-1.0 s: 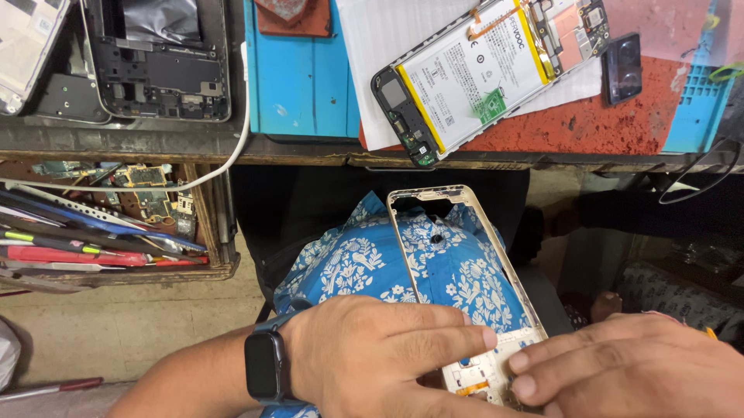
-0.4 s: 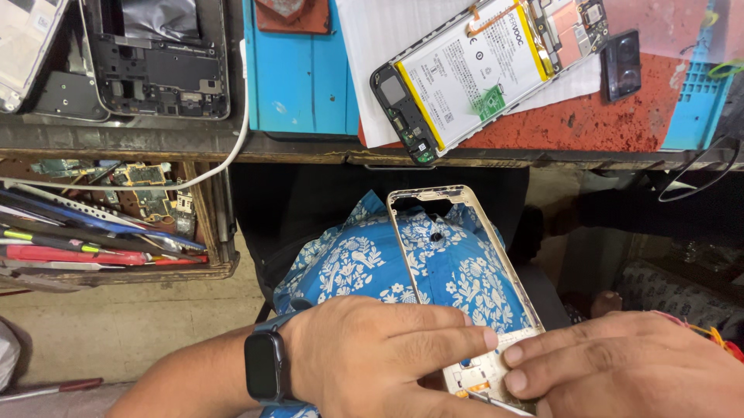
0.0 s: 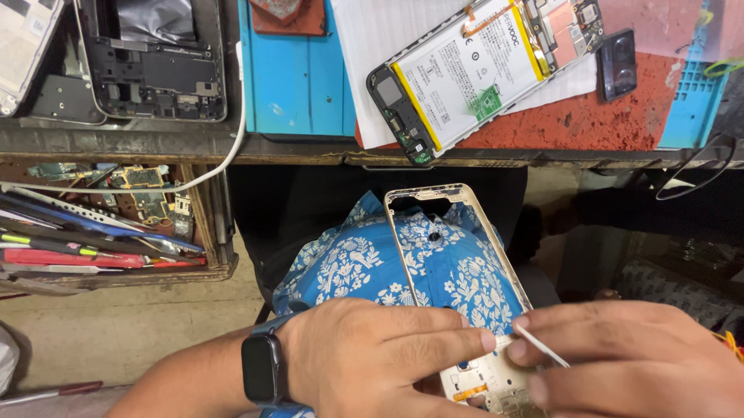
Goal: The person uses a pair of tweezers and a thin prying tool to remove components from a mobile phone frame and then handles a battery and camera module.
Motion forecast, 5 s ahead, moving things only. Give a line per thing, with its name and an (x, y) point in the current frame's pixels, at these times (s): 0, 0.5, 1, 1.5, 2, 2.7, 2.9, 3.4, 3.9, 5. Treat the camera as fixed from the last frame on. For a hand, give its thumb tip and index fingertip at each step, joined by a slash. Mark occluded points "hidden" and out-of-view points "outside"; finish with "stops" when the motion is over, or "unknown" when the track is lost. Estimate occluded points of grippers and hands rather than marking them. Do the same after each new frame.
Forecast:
gold phone frame: (465, 300) (471, 302) (472, 304) (471, 298) (469, 298) (469, 300) (469, 297) (515, 313) (516, 277) (509, 263)
metal tweezers: (544, 348) (527, 326) (515, 329) (522, 327) (517, 328) (505, 320) (523, 316) (638, 326) (659, 315) (651, 288)
left hand: (441, 397)/(481, 403) (450, 392)/(481, 389) (453, 389)/(486, 389) (462, 388)/(490, 368) (454, 383)/(478, 378) (451, 390)/(479, 391) (457, 396)/(484, 400) (475, 331)/(494, 302) (489, 302)/(512, 264) (488, 283)/(499, 208)
right hand: (557, 416)/(547, 384) outside/(483, 388) outside/(474, 390) outside/(490, 389) outside/(488, 392) (514, 415)/(473, 382) outside/(498, 392) (546, 320)/(552, 268) (525, 288)/(553, 251) (549, 254)/(541, 231)

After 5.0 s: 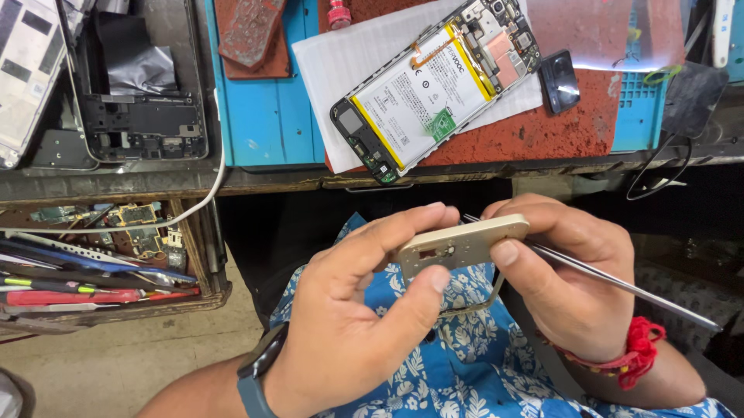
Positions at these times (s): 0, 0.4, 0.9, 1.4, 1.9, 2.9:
gold phone frame: (463, 260) (463, 268) (458, 266) (457, 255) (450, 274) (453, 286)
metal tweezers: (593, 272) (592, 290) (590, 285) (692, 258) (623, 94) (570, 311)
black camera module cover: (558, 82) (558, 82) (558, 82) (558, 82) (556, 75) (478, 262)
left hand: (439, 278)/(441, 211) (448, 277)/(442, 235) (446, 273)/(438, 220) (417, 233)/(448, 195) (387, 197)/(448, 186) (449, 195)/(499, 205)
right hand: (503, 250)/(494, 230) (495, 263)/(496, 245) (491, 259)/(488, 239) (699, 204)/(633, 148) (560, 102)/(592, 64) (537, 281)/(503, 234)

